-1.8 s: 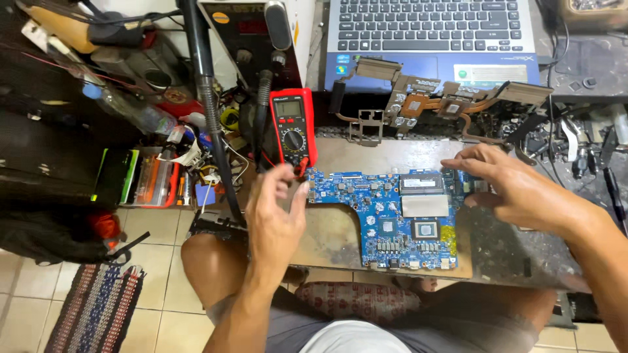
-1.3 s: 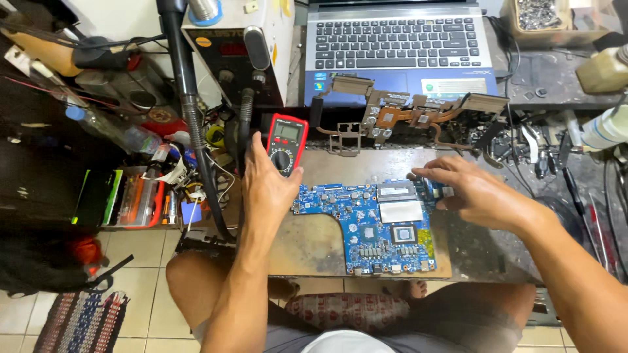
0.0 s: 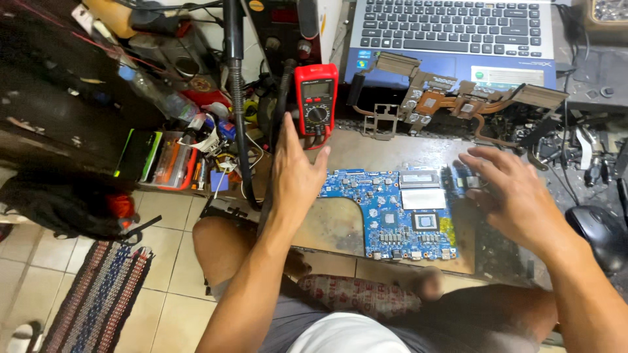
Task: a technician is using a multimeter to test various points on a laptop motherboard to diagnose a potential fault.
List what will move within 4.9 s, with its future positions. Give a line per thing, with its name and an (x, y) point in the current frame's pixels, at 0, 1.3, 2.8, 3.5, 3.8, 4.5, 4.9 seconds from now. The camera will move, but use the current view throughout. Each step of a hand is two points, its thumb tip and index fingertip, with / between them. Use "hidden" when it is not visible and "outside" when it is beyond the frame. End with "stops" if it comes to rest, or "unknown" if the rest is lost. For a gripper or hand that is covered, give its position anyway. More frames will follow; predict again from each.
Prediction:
blue laptop motherboard: (394, 207) (409, 156) (401, 135) (402, 137) (400, 138) (402, 146) (401, 149)
left hand: (327, 150)/(287, 115) (370, 198)/(351, 163) (372, 177)/(352, 144) (371, 182)/(352, 151) (368, 182)/(350, 152) (367, 187)/(350, 164) (366, 187)/(350, 166)
right hand: (473, 195)/(462, 159) (482, 191)/(501, 162) (471, 166)/(477, 148) (473, 164)/(483, 144) (473, 165)/(487, 145) (469, 169)/(484, 154) (470, 170)/(485, 158)

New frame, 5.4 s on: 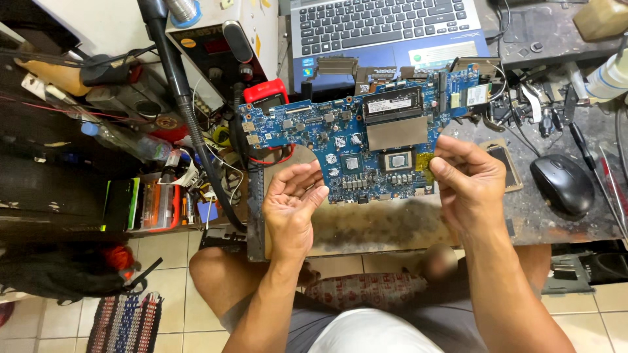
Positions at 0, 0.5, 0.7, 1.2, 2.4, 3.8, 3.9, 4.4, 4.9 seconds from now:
blue laptop motherboard: (362, 142) (361, 146) (361, 146) (363, 147) (359, 167) (351, 183) stops
left hand: (329, 188)/(306, 168) (334, 195)/(311, 172) (335, 196)/(313, 174) (338, 199)/(316, 177) (338, 208)/(321, 190) (333, 223)/(320, 207) stops
right hand: (433, 161)/(442, 139) (425, 156)/(434, 136) (424, 155)/(433, 136) (420, 154)/(429, 135) (424, 171)/(430, 151) (411, 189)/(417, 169) (410, 190)/(416, 170) (410, 191)/(416, 171) (412, 192)/(421, 168)

